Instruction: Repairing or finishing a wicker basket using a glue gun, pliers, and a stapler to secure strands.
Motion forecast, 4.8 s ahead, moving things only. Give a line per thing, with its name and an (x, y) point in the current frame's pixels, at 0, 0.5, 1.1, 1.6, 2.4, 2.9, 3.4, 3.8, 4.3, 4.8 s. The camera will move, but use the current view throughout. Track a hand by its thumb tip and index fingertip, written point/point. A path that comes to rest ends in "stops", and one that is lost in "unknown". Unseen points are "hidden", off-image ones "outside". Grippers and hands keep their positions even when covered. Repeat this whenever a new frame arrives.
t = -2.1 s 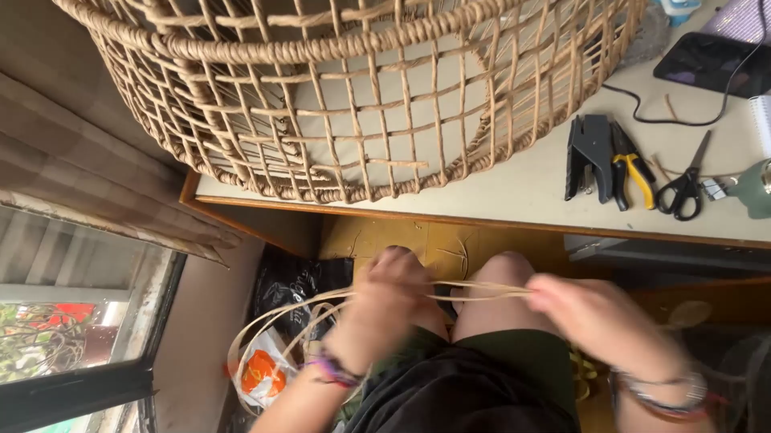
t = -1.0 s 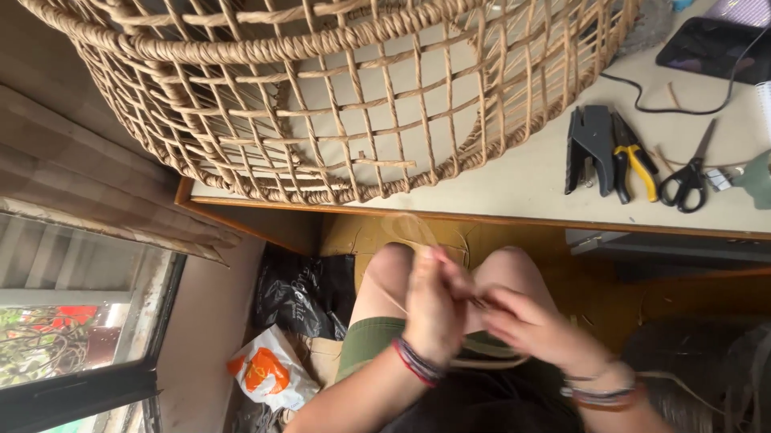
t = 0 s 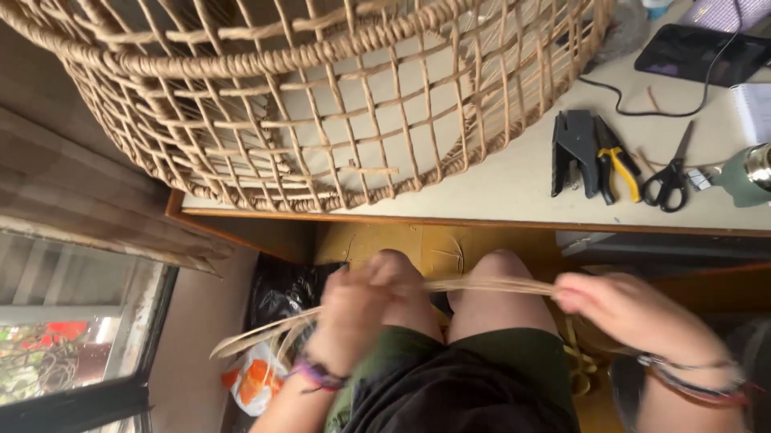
tan paper cord: (440, 285) (469, 286) (482, 259) (465, 272) (469, 350) (465, 295) (390, 312) (386, 310) (496, 286) (460, 268)
left hand: (382, 294)/(383, 276) (448, 312)/(455, 264) (479, 273)/(503, 270) (487, 284)/(503, 312) (427, 325)/(382, 346) (409, 287)/(404, 317) (469, 304)/(478, 293) (475, 296)/(486, 268) (505, 294)/(516, 276) (476, 267)/(489, 300)
right hand: (562, 299)/(568, 309) (536, 299)/(543, 309) (527, 254)/(516, 261) (497, 265)/(491, 229) (529, 325)/(555, 336) (532, 306)/(533, 313) (520, 309)/(524, 303) (513, 303)/(517, 293) (541, 239)/(511, 217) (509, 276)/(512, 237)

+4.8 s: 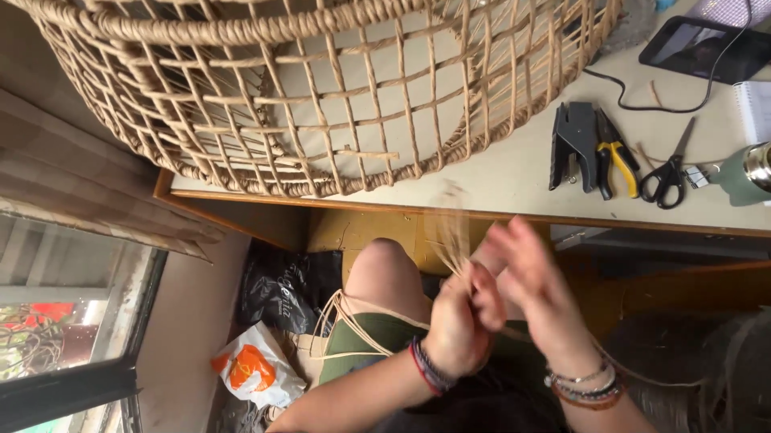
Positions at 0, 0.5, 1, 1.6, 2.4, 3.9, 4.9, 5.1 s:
tan paper cord: (454, 267) (465, 297) (475, 288) (454, 274) (449, 301) (585, 291) (610, 301) (607, 294)
black scissors: (671, 168) (671, 168) (671, 168) (671, 168) (671, 168) (687, 353) (675, 290) (669, 225)
left hand: (470, 266)/(482, 301) (471, 328)/(464, 346) (376, 297)/(374, 301) (366, 296)/(366, 294) (588, 318)/(582, 269) (584, 285)/(633, 279) (605, 303)/(646, 289) (623, 299)/(637, 283)
right hand: (503, 277)/(508, 238) (549, 320)/(558, 332) (596, 320)/(584, 314) (604, 317)/(588, 285) (574, 320)/(587, 319) (707, 409)/(637, 351) (649, 317)/(664, 289) (660, 251)/(677, 237)

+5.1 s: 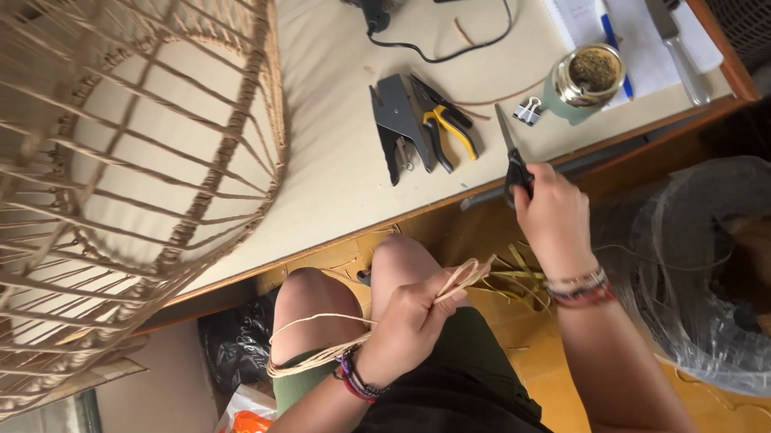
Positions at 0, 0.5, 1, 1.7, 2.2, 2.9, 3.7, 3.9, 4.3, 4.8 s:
tan paper cord: (446, 291) (411, 281) (371, 290) (352, 314) (333, 308) (320, 273) (242, 351) (198, 386) outside (90, 413)
black scissors: (514, 162) (502, 144) stops
yellow-handled pliers: (442, 124) (442, 124) (442, 124) (442, 124) (433, 115) (447, 122) (369, 301) (323, 324) (261, 335) (316, 320)
left hand: (459, 293)/(474, 264) (416, 288)/(433, 256) (378, 293)/(396, 296) (317, 298)/(376, 295) (355, 257)/(367, 253) (332, 198)/(357, 203) (241, 354)/(278, 349) (167, 375)/(185, 361) outside/(41, 426) (130, 418)/(175, 402)
right hand: (518, 191)/(528, 170) (445, 258)/(438, 256) (430, 259)/(412, 266) (396, 272)/(393, 266) (447, 169)/(457, 124) (458, 156)/(469, 138) (401, 314)/(367, 277) (359, 331)/(318, 301) (301, 339)/(259, 318) (357, 331)/(315, 292)

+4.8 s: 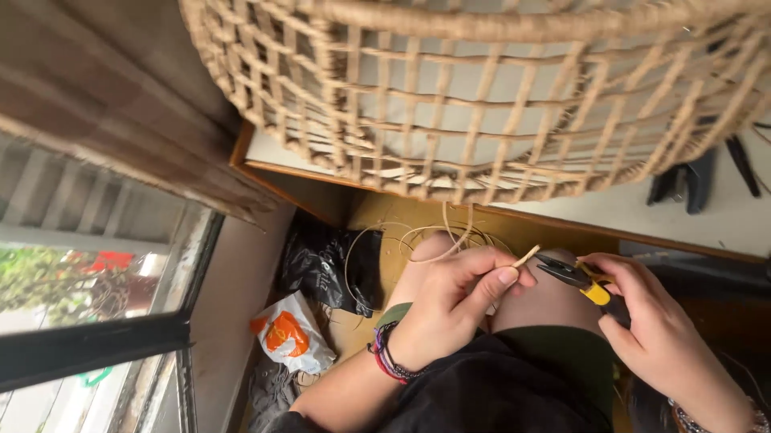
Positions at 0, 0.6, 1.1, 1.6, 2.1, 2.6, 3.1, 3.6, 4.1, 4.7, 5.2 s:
tan paper cord: (446, 247) (491, 241) (495, 247) (505, 243) (506, 255) (494, 254) (510, 251) (516, 251) (514, 250) (508, 245) (486, 227)
yellow-handled pliers: (587, 285) (645, 279) (695, 277) (683, 282) (718, 271) (719, 260) (691, 288) (678, 291) (664, 280) (647, 277) (651, 267)
left hand: (511, 271)/(529, 281) (521, 238)/(572, 257) (594, 262)/(618, 286) (625, 267)/(627, 282) (586, 266)/(619, 283) (585, 286)/(607, 285) (639, 274)/(654, 283) (633, 274)/(629, 286) (616, 274)/(620, 266) (590, 280)/(612, 263) (543, 263)/(562, 250)
right hand: (610, 316)/(587, 261) (642, 300)/(633, 278) (725, 304)/(715, 265) (699, 319)/(685, 259) (734, 292)/(730, 256) (738, 292)/(729, 248) (705, 322)/(695, 263) (697, 314)/(682, 279) (681, 306)/(667, 265) (661, 302)/(641, 266) (631, 298)/(625, 245)

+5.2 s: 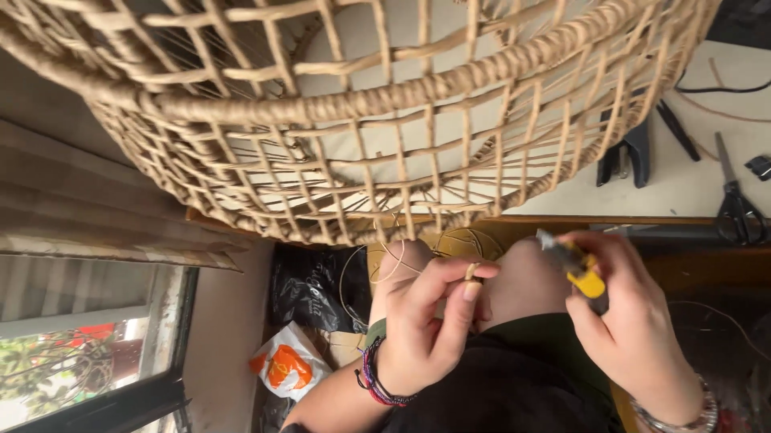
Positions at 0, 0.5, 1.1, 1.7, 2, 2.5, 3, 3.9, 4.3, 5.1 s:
tan paper cord: (416, 259) (409, 260) (414, 261) (421, 259) (428, 258) (438, 256) (468, 259) (651, 223) (690, 167) (606, 139)
yellow-handled pliers: (578, 268) (532, 239) (513, 240) (528, 233) (516, 236) (542, 288) (569, 291) (665, 212) (660, 169) hidden
left hand: (472, 286)/(490, 268) (411, 279)/(423, 269) (416, 277)/(434, 267) (423, 276)/(442, 266) (430, 277)/(451, 265) (476, 279)/(491, 264) (517, 296)/(522, 285) (647, 239)/(671, 215) (688, 174)/(701, 166) (614, 137)/(628, 136)
right hand: (579, 291)/(564, 241) (547, 264)/(563, 218) (537, 254)/(528, 227) (538, 243)/(539, 210) (535, 247)/(532, 218) (559, 302)/(558, 252) (611, 301)/(588, 271) (651, 240)/(668, 215) (647, 196)/(690, 165) (624, 68)/(632, 82)

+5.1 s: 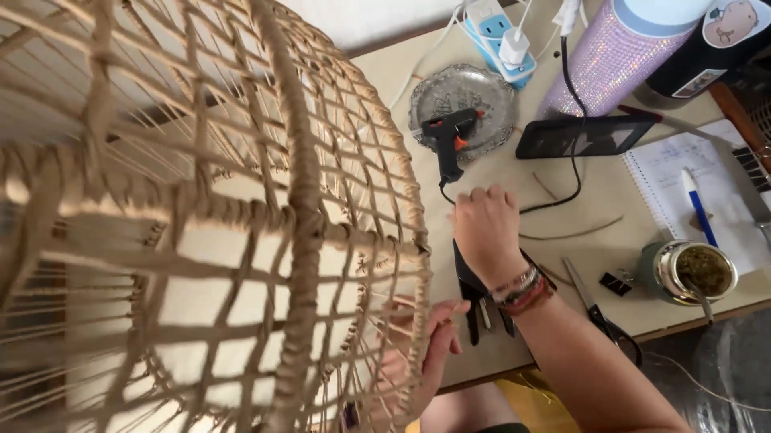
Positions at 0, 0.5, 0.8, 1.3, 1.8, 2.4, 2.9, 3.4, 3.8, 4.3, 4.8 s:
tan paper cord: (446, 322) (394, 293) (383, 294) (415, 332) outside (394, 400) (390, 419) (380, 396) outside outside outside
black hot glue gun: (448, 135) (453, 195) (447, 194) (453, 190) (462, 209) (445, 249) (451, 272) (513, 326) outside outside outside
round silver plate: (464, 113) (464, 113) (464, 113) (464, 113) (464, 113) (406, 246) (398, 246) stops
left hand: (449, 325)/(468, 307) (397, 302)/(405, 278) (385, 306)/(399, 285) (412, 344)/(427, 326) outside (414, 315)/(419, 307) (409, 307)/(409, 306) (377, 404)/(393, 392) outside outside outside
right hand: (458, 206)/(469, 220) (494, 272)/(478, 263) (431, 237)/(460, 191) (471, 210)/(471, 197) (478, 233)/(485, 211) (459, 267)/(463, 245) (466, 298)/(471, 282) (512, 405)/(509, 360) outside outside outside

